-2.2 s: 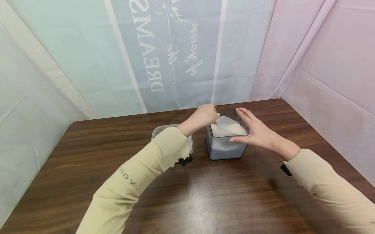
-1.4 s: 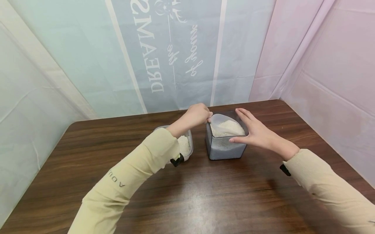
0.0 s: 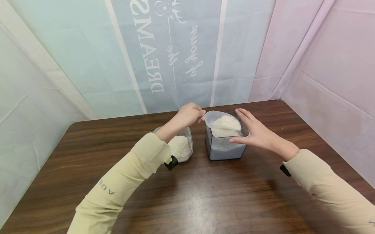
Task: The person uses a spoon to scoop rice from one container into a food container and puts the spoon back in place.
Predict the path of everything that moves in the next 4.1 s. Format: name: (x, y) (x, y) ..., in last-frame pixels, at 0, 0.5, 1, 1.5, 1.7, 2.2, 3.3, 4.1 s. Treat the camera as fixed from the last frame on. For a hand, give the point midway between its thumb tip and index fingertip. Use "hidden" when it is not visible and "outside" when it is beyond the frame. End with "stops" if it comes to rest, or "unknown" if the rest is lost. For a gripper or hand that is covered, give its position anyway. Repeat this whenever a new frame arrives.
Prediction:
translucent plastic rice scoop: (223, 121) (219, 119) (216, 119) (209, 120) (205, 120) (199, 123) (186, 128) (176, 133)
left hand: (207, 116) (203, 115) (199, 116) (192, 117) (188, 118) (182, 121) (168, 127) (159, 131)

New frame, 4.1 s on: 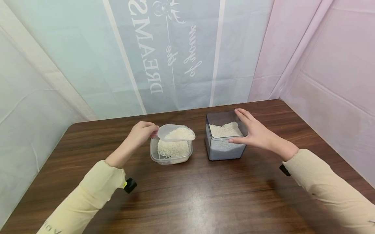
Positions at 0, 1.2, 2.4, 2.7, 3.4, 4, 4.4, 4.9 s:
translucent plastic rice scoop: (175, 133) (158, 136) (148, 139) stops
left hand: (158, 132) (141, 135) (129, 138) (129, 138) (129, 138) (126, 136) (126, 134) (126, 133)

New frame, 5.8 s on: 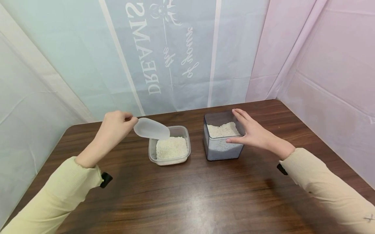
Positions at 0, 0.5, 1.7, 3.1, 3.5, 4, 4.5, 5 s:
translucent plastic rice scoop: (151, 129) (160, 123) (184, 114) (204, 114) (208, 115) (212, 116) (215, 119) (218, 121)
left hand: (127, 123) (135, 117) (160, 108) (186, 106) (194, 108) (200, 109) (204, 112) (208, 114)

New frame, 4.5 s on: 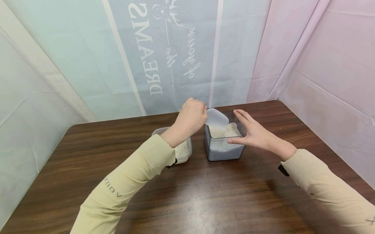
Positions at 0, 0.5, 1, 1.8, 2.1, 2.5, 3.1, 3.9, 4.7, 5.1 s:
translucent plastic rice scoop: (216, 118) (220, 120) (222, 122) (225, 123) (225, 125) (225, 128) (225, 129) hidden hidden hidden
left hand: (206, 112) (210, 114) (215, 115) (220, 117) (220, 119) (220, 122) (221, 126) (227, 126) (230, 129) (228, 130)

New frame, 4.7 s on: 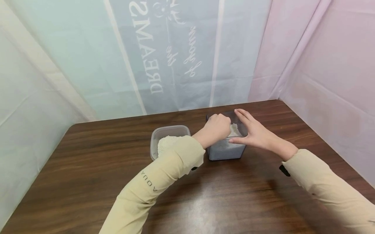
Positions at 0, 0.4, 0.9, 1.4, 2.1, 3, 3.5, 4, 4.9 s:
translucent plastic rice scoop: hidden hidden hidden (230, 129) (228, 128) (228, 127) (228, 126) (226, 125) (223, 122)
left hand: (230, 129) (228, 130) (228, 127) (226, 123) (221, 120) (219, 121) (216, 120) (213, 118) (208, 116)

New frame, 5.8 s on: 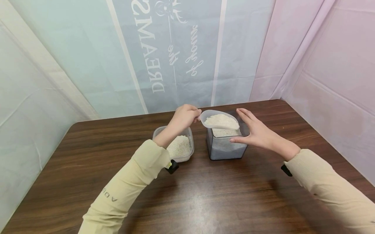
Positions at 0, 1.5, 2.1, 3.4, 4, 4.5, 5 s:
translucent plastic rice scoop: (219, 120) (201, 119) (190, 120) (170, 123) (161, 126) (155, 128) (151, 131)
left hand: (203, 115) (183, 116) (173, 118) (153, 122) (144, 124) (138, 127) (134, 130)

